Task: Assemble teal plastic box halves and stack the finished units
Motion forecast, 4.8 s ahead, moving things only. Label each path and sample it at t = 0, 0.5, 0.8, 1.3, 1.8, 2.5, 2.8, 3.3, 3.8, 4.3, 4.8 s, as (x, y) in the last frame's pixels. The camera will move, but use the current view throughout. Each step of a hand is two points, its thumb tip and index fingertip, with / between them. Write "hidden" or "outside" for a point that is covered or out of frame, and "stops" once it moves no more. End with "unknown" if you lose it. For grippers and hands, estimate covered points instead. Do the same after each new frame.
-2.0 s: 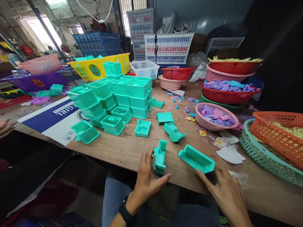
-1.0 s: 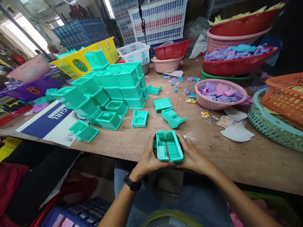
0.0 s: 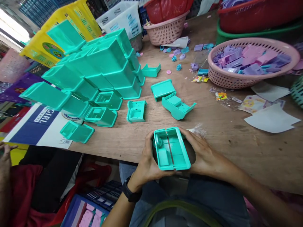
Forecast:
left hand: (177, 171)/(156, 131) (181, 172)/(156, 132) (178, 171)/(155, 133) (181, 173)/(156, 132) (180, 174)/(157, 132) (176, 172)/(155, 131) (178, 174)/(155, 132) (178, 173)/(156, 131) (183, 179)/(155, 129) (185, 174)/(156, 129) (183, 182)/(155, 129)
right hand: (177, 164)/(175, 128) (178, 162)/(173, 128) (179, 164)/(173, 129) (178, 164)/(175, 126) (176, 166)/(176, 126) (175, 166)/(174, 128) (174, 167)/(174, 126) (176, 167)/(175, 128) (172, 164)/(175, 129) (175, 165)/(176, 130) (170, 157)/(173, 131)

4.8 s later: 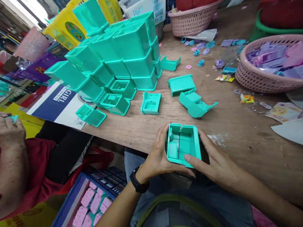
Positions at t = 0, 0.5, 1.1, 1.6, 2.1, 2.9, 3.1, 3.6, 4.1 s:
left hand: (196, 179)/(171, 123) (196, 181)/(172, 124) (197, 175)/(175, 123) (193, 169)/(172, 123) (187, 168)/(175, 127) (189, 170)/(175, 125) (190, 172)/(174, 125) (189, 173)/(174, 126) (189, 172)/(177, 127)
right hand: (184, 153)/(187, 128) (183, 153)/(185, 127) (181, 153)/(186, 126) (181, 153)/(191, 126) (174, 159)/(191, 128) (174, 160)/(190, 130) (174, 161)/(191, 131) (175, 163)/(192, 131) (175, 164)/(192, 131)

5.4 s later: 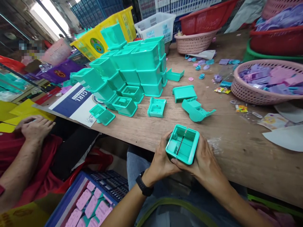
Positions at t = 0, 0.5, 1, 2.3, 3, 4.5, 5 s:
teal plastic box half with inner block: (176, 142) (175, 140) (173, 138) (189, 149) (184, 140) (193, 135) (190, 149)
teal plastic box half, plain shell: (189, 146) (187, 146) (185, 139) (201, 172) (194, 156) (189, 155) (200, 170)
left hand: (186, 164)/(172, 131) (182, 165)/(173, 132) (182, 160)/(173, 134) (197, 189)/(178, 143) (191, 167)/(166, 129) (195, 171)/(169, 138) (197, 181)/(177, 147)
right hand: (173, 156)/(190, 133) (189, 147)/(187, 131) (174, 154)/(169, 153) (244, 172)/(196, 137) (229, 133)/(215, 117) (222, 125)/(192, 128) unknown

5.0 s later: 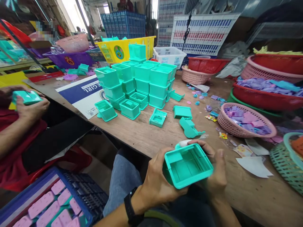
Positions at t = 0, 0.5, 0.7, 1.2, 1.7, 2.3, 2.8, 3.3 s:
teal plastic box half with inner block: (186, 156) (179, 151) (179, 150) (178, 153) (176, 156) (173, 157) (175, 154) (180, 156)
teal plastic box half, plain shell: (192, 173) (183, 166) (182, 164) (183, 165) (178, 169) (175, 171) (176, 169) (182, 170)
left hand: (187, 184)/(176, 152) (181, 175)/(173, 140) (182, 176)/(182, 148) (181, 174)/(172, 148) (180, 180)/(179, 152) (183, 180)/(177, 149) (181, 174)/(177, 151) (185, 178)/(181, 154)

